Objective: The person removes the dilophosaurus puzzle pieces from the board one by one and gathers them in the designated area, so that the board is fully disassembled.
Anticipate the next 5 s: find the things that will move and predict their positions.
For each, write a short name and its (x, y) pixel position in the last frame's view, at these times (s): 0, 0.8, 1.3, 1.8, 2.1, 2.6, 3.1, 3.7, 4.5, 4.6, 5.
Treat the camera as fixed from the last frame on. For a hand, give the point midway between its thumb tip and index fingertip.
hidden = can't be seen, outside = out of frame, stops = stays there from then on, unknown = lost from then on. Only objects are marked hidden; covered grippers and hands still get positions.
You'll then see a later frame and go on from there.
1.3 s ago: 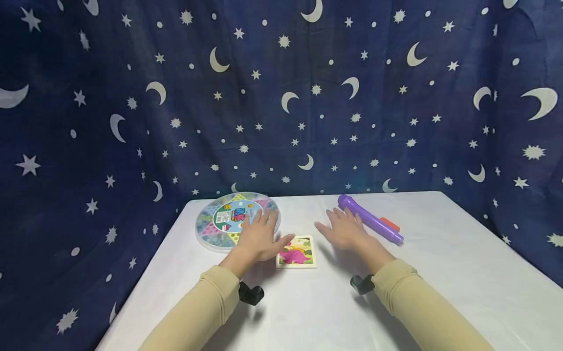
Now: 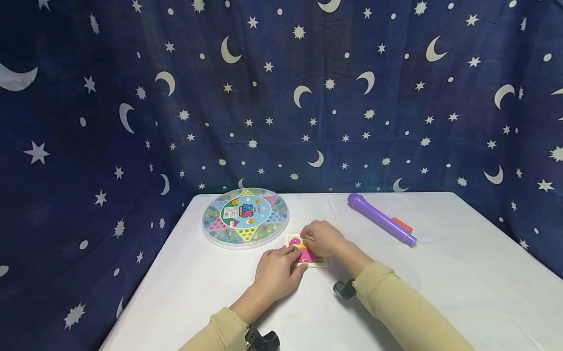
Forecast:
pink dinosaur head puzzle piece: (295, 241) (294, 241) (292, 241) (293, 240) (293, 237) (301, 231) (311, 226) (318, 227) (326, 229) stops
right hand: (305, 242) (296, 243) (298, 242) (295, 238) (294, 239) (303, 228) (313, 222) (320, 221) (330, 228) stops

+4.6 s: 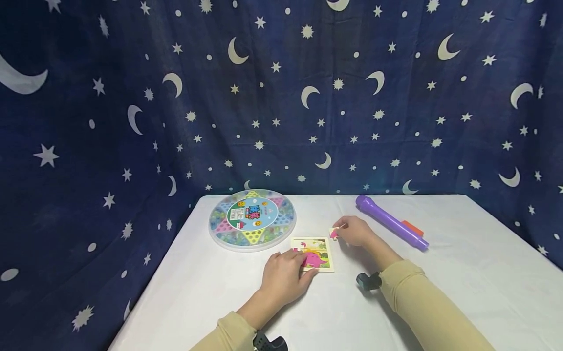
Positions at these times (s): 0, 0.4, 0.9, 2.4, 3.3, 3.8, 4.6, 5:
right hand: (339, 232) (337, 232) (338, 234) (305, 244) (308, 247) (310, 247) (313, 244) (316, 242)

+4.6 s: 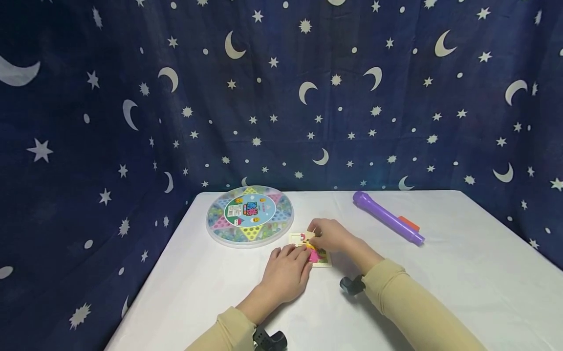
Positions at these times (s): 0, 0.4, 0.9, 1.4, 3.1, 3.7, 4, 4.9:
cream puzzle piece with pink spot: (308, 235) (310, 232) (318, 229) (325, 226) (348, 229) (348, 230) (348, 232) hidden
right hand: (312, 241) (315, 238) (322, 229) (329, 225) (355, 229) (357, 232) (356, 233) (341, 234)

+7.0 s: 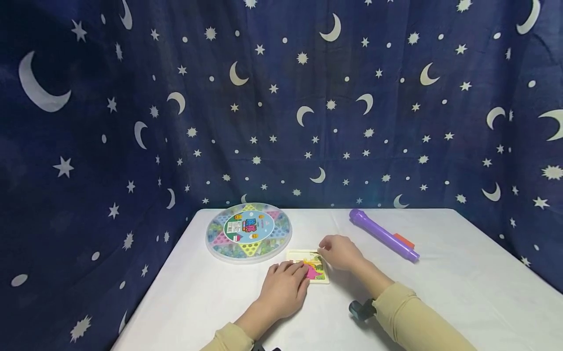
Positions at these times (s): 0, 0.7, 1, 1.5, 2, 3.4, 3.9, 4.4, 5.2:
cream and green puzzle piece: (316, 255) hidden hidden hidden hidden (317, 247) (328, 246) (347, 240) (360, 241)
right hand: (322, 252) (318, 254) (318, 253) (316, 253) (315, 250) (317, 250) (328, 242) (348, 238) (364, 239)

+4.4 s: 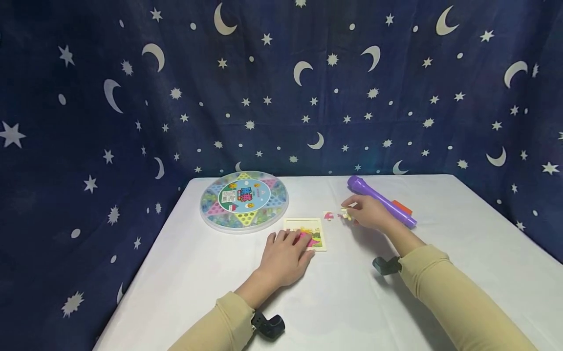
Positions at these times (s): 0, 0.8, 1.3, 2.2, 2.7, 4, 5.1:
cream and green puzzle piece: (347, 213) (360, 213) (361, 215) (363, 216) hidden (365, 220) (365, 220)
left hand: (314, 245) (310, 246) (310, 248) (308, 256) stops
right hand: (348, 210) (363, 211) (367, 214) (366, 219) (350, 215) (314, 226) (299, 233)

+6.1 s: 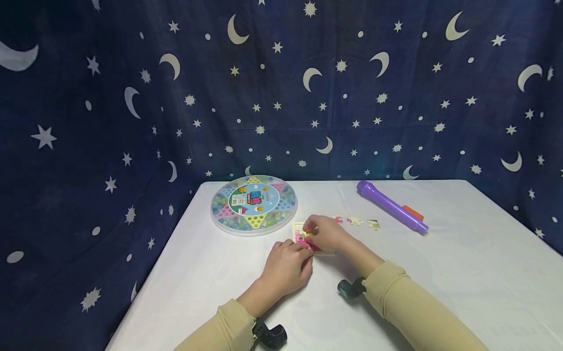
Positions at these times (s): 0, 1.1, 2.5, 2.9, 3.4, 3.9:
magenta dinosaur body puzzle piece: (301, 235) (310, 232) (337, 233) (340, 233) (340, 233) (336, 235)
right hand: (307, 237) (315, 233) (345, 233) (348, 233) (347, 235) (337, 234)

